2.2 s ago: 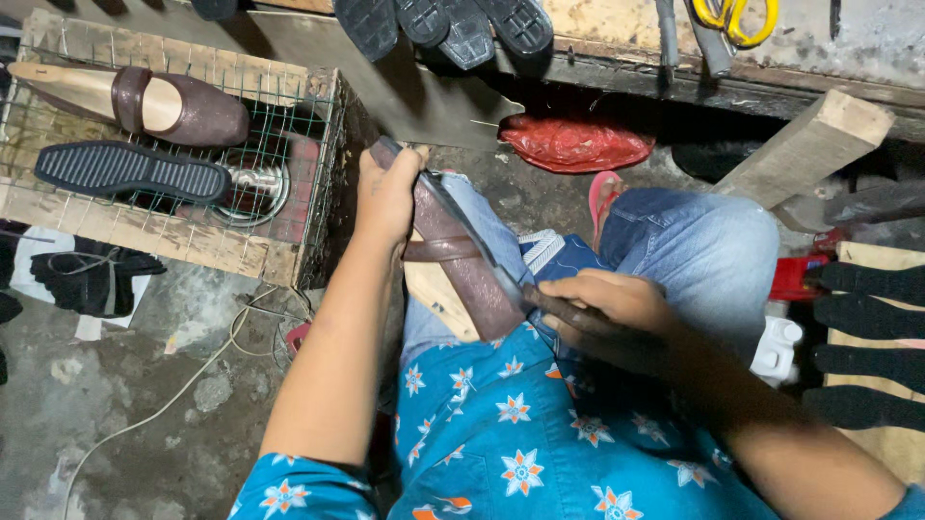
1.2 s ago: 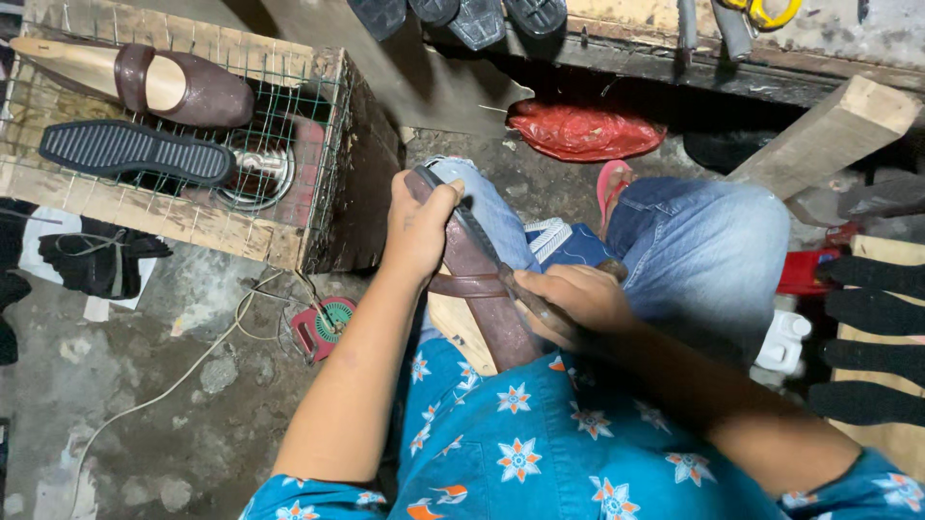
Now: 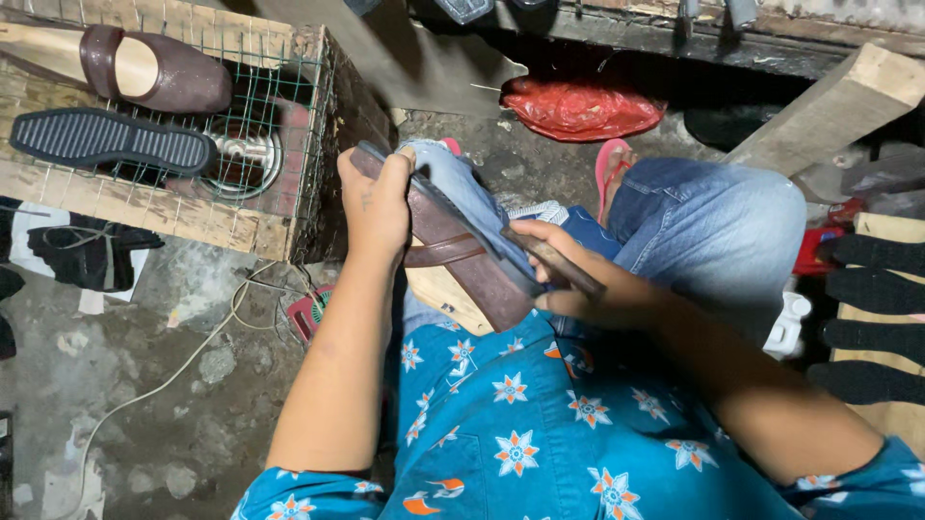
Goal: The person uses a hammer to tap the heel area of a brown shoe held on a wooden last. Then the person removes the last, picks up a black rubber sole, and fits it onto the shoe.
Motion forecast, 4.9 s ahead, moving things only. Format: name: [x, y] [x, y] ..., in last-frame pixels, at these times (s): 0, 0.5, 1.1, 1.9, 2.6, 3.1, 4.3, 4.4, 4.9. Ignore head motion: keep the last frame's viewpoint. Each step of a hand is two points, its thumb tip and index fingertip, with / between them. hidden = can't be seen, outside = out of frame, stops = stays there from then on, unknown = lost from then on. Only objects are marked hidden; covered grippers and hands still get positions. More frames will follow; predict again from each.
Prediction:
brown shoe with black sole on wooden last: [448, 248] [435, 244] [465, 271] [473, 262] [470, 259] [479, 260] [484, 157] [491, 140] [566, 187]
hammer with wooden handle: [556, 264] [560, 285] [563, 238] [507, 248] [531, 265] [520, 222] [637, 177] [650, 168] [701, 128]
left hand: [402, 155]/[379, 150] [376, 151]/[369, 143] [441, 179]/[419, 155] [444, 154]/[433, 149] [435, 151]/[433, 149] [419, 154]/[443, 149] [530, 181]/[477, 85] [543, 161]/[475, 67] [518, 251]/[520, 155]
right hand: [541, 308]/[517, 231] [538, 311]/[526, 221] [521, 257]/[508, 252] [483, 255]/[488, 211] [505, 271]/[507, 232] [480, 214]/[486, 184] [638, 207]/[604, 183] [602, 213]/[590, 172] [662, 197]/[638, 149]

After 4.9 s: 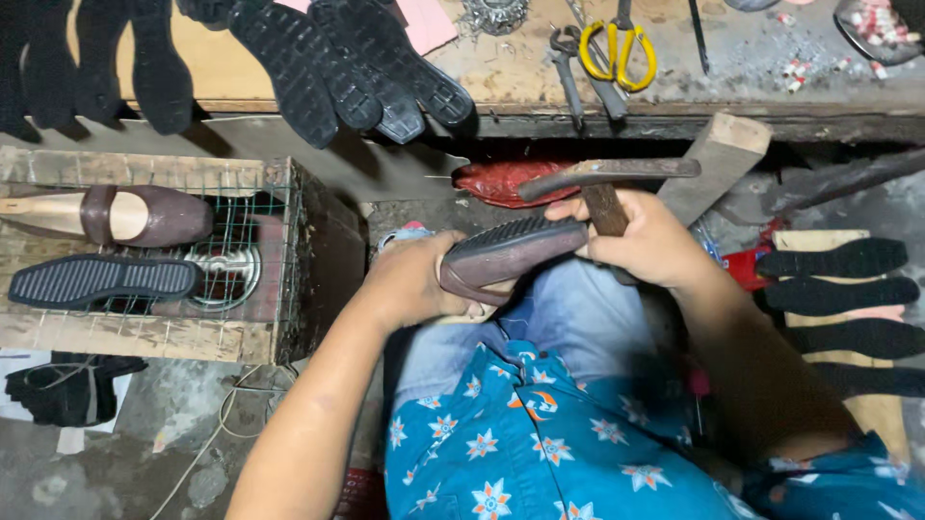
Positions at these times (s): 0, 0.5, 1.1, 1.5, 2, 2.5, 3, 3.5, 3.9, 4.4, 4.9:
brown shoe with black sole on wooden last: [509, 257] [521, 275] [517, 270] [517, 266] [465, 323] [467, 325] [461, 318] [469, 322] [429, 275] [427, 294] [428, 306]
hammer with wooden handle: [604, 195] [628, 236] [640, 233] [642, 229] [626, 242] [527, 263] [530, 278] [525, 259] [613, 260] [595, 311] [599, 328]
left hand: [478, 318]/[466, 237] [472, 303]/[454, 229] [437, 239]/[438, 219] [419, 243]/[437, 224] [448, 245]/[456, 242] [458, 244]/[457, 257] [467, 248]/[465, 256] [442, 240]/[451, 251] [458, 327]/[417, 235] [459, 345]/[429, 253] [456, 355]/[434, 268]
right hand: [589, 253]/[560, 218] [605, 276]/[591, 241] [620, 271]/[614, 237] [622, 269]/[612, 231] [609, 284]/[614, 249] [488, 292]/[506, 273] [496, 297]/[505, 276] [487, 288]/[494, 277] [543, 278]/[563, 275] [515, 324]/[545, 306] [533, 339]/[558, 317]

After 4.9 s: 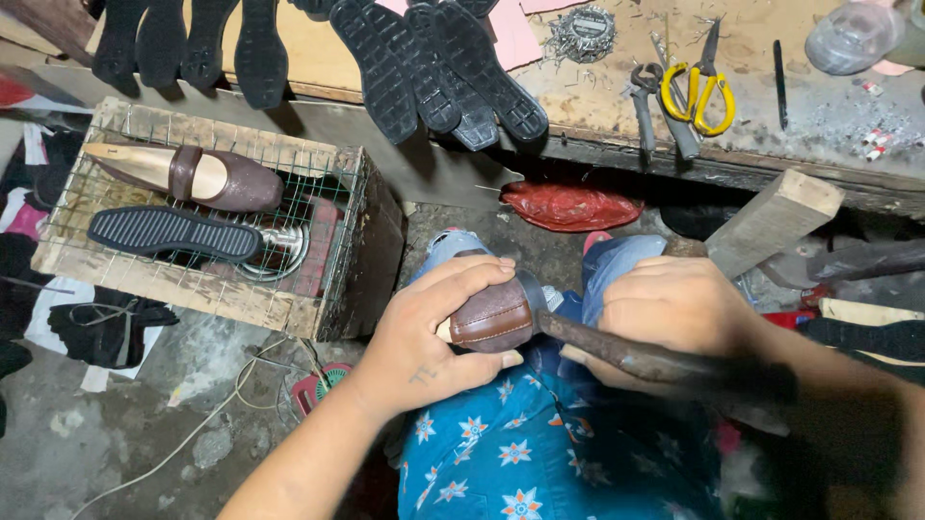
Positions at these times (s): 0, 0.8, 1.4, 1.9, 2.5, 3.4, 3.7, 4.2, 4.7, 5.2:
brown shoe with black sole on wooden last: [491, 311] [506, 325] [501, 337] [479, 330] [456, 283] [458, 279] [455, 276] [449, 276] [448, 286] [453, 297]
hammer with wooden handle: [658, 361] [687, 352] [673, 386] [621, 366] [578, 367] [561, 342] [552, 328] [540, 292] [587, 221] [622, 153]
left hand: [509, 363]/[506, 276] [519, 376]/[524, 292] [517, 394]/[533, 325] [479, 415]/[416, 286] [434, 305]/[460, 274] [439, 297]/[463, 278] [435, 297]/[459, 278] [429, 295]/[456, 282] [423, 312]/[462, 290] [411, 329]/[449, 270]
right hand: [587, 361]/[617, 343] [593, 364]/[637, 356] [581, 393]/[617, 380] [537, 379]/[530, 321] [536, 377]/[549, 368] [521, 367]/[538, 362] [523, 349]/[538, 347] [496, 307]/[502, 309] [575, 223]/[579, 202] [604, 162]/[613, 133]

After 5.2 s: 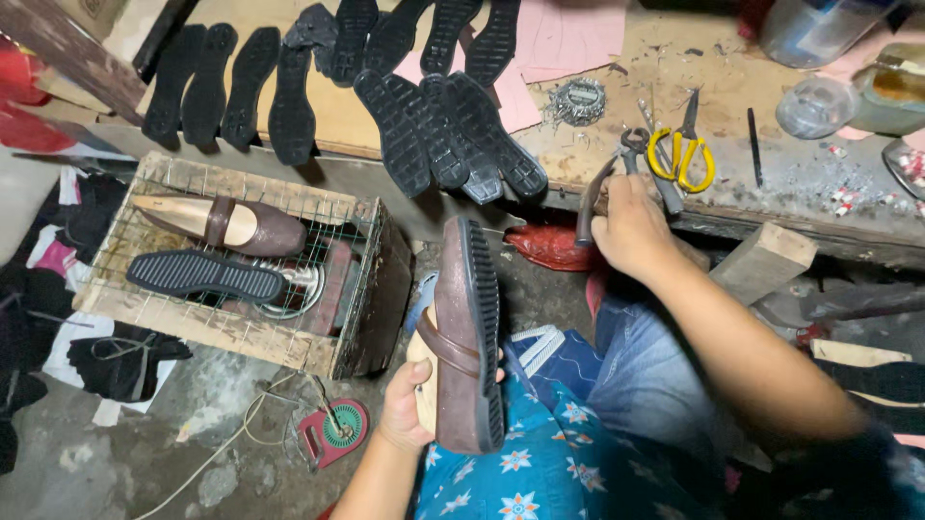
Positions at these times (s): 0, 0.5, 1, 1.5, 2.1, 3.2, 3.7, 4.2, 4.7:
brown shoe with black sole on wooden last: [462, 339] [467, 312] [478, 318] [567, 254] [542, 280] [523, 251] [519, 265] [522, 272] [491, 282]
hammer with wooden handle: [614, 209] [672, 170] [674, 171] [666, 163] stops
left hand: [424, 370]/[458, 314] [449, 356]/[466, 304] [453, 358]/[478, 302] [486, 281]/[439, 219] [533, 278]/[475, 196] [392, 268]/[396, 237] [387, 264]/[425, 264] [389, 263]/[428, 272] [361, 274]/[385, 241]
right hand: [599, 214]/[607, 188] [627, 157]/[634, 137] [618, 167]/[628, 136] [671, 302]/[546, 257] [639, 294]/[576, 291] [670, 276]/[648, 190] [634, 246]/[629, 256] [637, 249]/[631, 267] [640, 278]/[588, 272]

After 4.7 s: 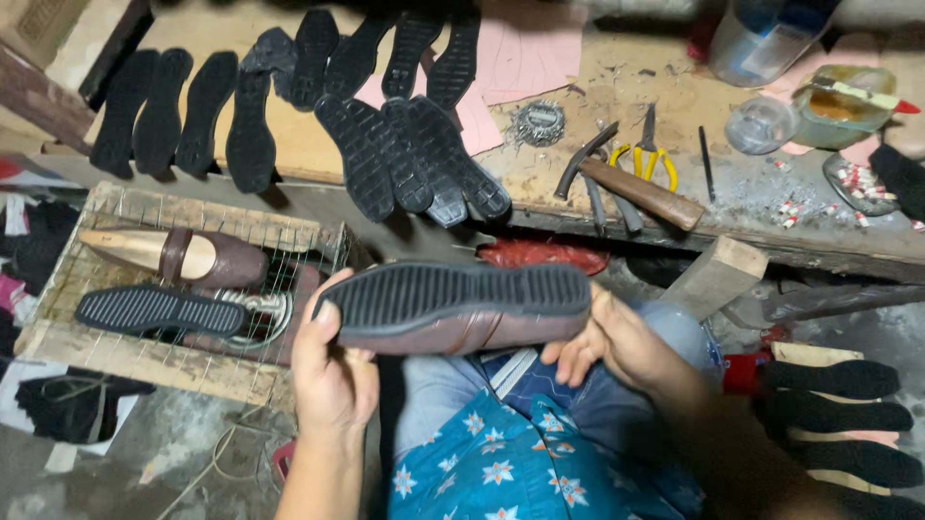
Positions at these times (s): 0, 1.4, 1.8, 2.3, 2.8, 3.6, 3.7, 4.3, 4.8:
brown shoe with black sole on wooden last: [455, 306] outside outside outside hidden hidden hidden hidden hidden
brown soleless shoe on wooden last: outside outside outside outside [485, 117] [392, 334] [389, 335] [341, 333] [374, 308]
left hand: [320, 307]/[345, 270] [452, 309]/[443, 302] [448, 311]/[441, 307] [455, 310]/[443, 303] [390, 252]/[415, 238] [402, 338]/[401, 281] [385, 338]/[390, 282] [221, 327]/[252, 285] [331, 326]/[356, 293]
right hand: [601, 296]/[552, 290] outside outside outside [554, 234]/[623, 161] [444, 357]/[436, 291] [427, 346]/[424, 288] [470, 298]/[422, 331] [472, 348]/[466, 293]

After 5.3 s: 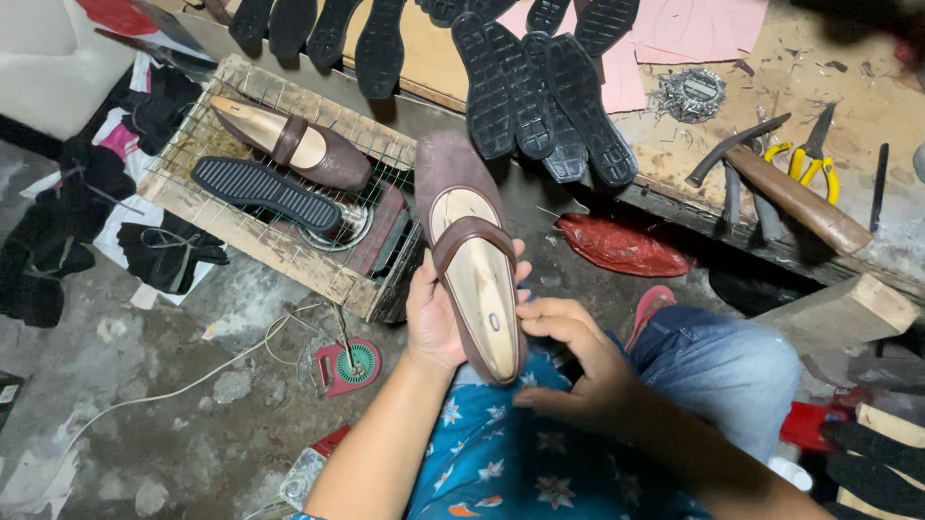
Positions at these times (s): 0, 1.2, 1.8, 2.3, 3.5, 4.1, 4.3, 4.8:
brown soleless shoe on wooden last: [293, 143] [278, 145] [277, 314] [342, 292] [476, 263] [572, 324] [577, 322] [571, 331]
brown soleless shoe on wooden last: [471, 257] [443, 186] [280, 137] [289, 146] stops
left hand: [427, 252]/[493, 231] [244, 130]/[248, 135] [241, 324]/[261, 297] [315, 277]/[358, 256] [426, 212]/[435, 188] [485, 292]/[498, 284] [480, 252]/[489, 247] [442, 101]/[440, 94]
right hand: [523, 403]/[529, 326] [486, 237]/[483, 211] [321, 169]/[320, 130] [406, 269]/[361, 196] [500, 347]/[524, 268] [633, 375]/[639, 318] [637, 357]/[642, 321] [662, 333]/[647, 331]

